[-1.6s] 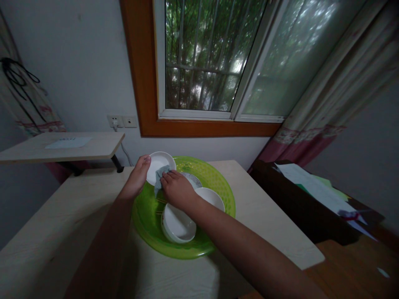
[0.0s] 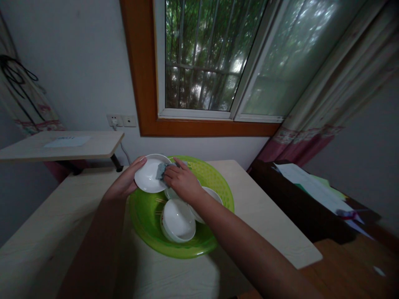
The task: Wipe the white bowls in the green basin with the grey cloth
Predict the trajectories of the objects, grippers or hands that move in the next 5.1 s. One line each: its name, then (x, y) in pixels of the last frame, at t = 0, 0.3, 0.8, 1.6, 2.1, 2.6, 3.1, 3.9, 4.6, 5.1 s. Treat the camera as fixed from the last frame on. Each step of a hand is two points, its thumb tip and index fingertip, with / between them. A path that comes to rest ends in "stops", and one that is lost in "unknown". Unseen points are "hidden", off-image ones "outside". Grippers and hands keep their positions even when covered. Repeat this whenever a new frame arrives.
grey cloth: (161, 171) (161, 174) (154, 177) (155, 177) (155, 176) (157, 174) (149, 181) (157, 180) (153, 185) (153, 183)
right hand: (166, 181)/(166, 181) (164, 185)/(164, 184) (153, 200)/(153, 181) (160, 187)/(155, 183) (161, 188)/(156, 181) (162, 186)/(161, 178) (154, 200)/(150, 181) (161, 184)/(161, 180) (158, 189)/(159, 187) (158, 188)/(152, 172)

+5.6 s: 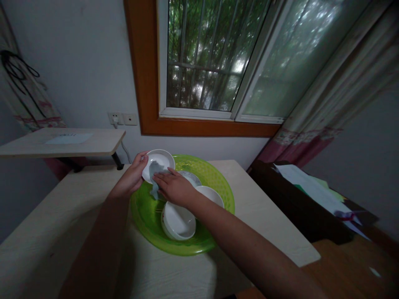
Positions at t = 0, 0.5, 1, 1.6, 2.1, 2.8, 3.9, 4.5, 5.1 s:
grey cloth: (155, 178) (155, 183) (161, 173) (161, 179) (152, 183) (157, 183) (163, 177) (152, 190) (157, 185)
right hand: (159, 191)/(153, 179) (155, 196)/(153, 179) (164, 182)/(161, 177) (162, 185)/(162, 179) (153, 193)/(150, 177) (158, 194)/(160, 179) (165, 182)/(164, 170) (151, 199)/(153, 181) (151, 197)/(159, 180)

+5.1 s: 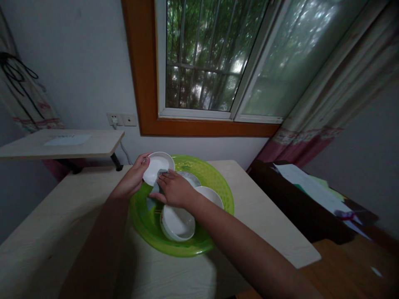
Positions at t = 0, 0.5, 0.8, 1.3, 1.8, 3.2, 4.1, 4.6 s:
grey cloth: (156, 186) (151, 187) (161, 179) (151, 192) (160, 184) (165, 171) (159, 183) (152, 191)
right hand: (150, 198)/(157, 181) (150, 202)/(149, 180) (163, 185)/(162, 179) (151, 196)/(148, 180) (164, 184)/(162, 182) (169, 181)/(169, 181) (163, 187)/(165, 182) (156, 191)/(150, 183)

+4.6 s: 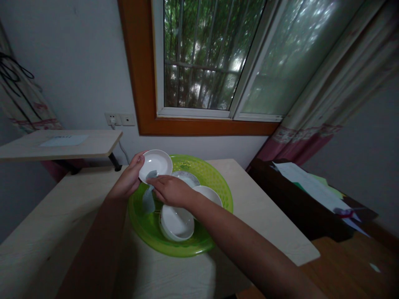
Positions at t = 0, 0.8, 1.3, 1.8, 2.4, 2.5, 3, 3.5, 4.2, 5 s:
grey cloth: (150, 191) (150, 189) (160, 182) (153, 190) (152, 188) (151, 190) (152, 182) (147, 186) (152, 179) (160, 175)
right hand: (154, 191)/(148, 183) (156, 191)/(150, 184) (165, 181)/(164, 176) (160, 186)/(156, 182) (148, 198)/(148, 183) (147, 198)/(146, 182) (148, 193)/(154, 168) (151, 198)/(150, 179) (155, 190)/(161, 176) (164, 180)/(164, 180)

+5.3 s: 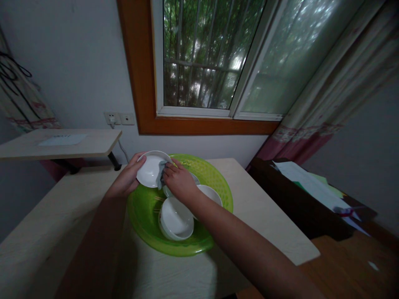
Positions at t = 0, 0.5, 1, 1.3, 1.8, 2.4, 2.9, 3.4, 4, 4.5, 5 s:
grey cloth: (160, 174) (147, 187) (160, 179) (155, 184) (158, 185) (149, 185) (161, 178) (148, 184) (166, 168) (158, 181) (160, 179)
right hand: (165, 179)/(165, 177) (145, 201)/(146, 179) (161, 177)/(164, 169) (156, 184)/(164, 180) (161, 178)/(161, 175) (152, 194)/(150, 179) (162, 178)/(165, 171) (151, 197)/(149, 177) (173, 175)/(169, 172) (166, 188)/(157, 177) (167, 184)/(161, 172)

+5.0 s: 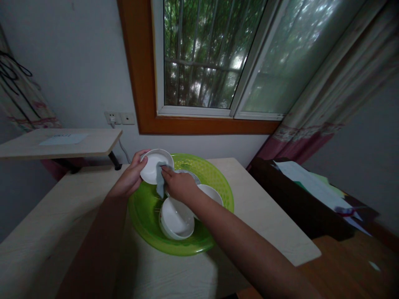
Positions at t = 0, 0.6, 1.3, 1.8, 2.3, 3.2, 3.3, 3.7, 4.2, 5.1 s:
grey cloth: (161, 179) (152, 180) (157, 176) (153, 178) (151, 185) (156, 175) (153, 178) (153, 185) (156, 183) (160, 173)
right hand: (168, 183)/(162, 171) (162, 195)/(150, 175) (167, 183)/(162, 168) (163, 187)/(157, 177) (153, 187)/(153, 178) (162, 180)/(159, 176) (159, 183)/(156, 179) (150, 189)/(158, 181) (156, 183)/(160, 174) (154, 190)/(159, 178)

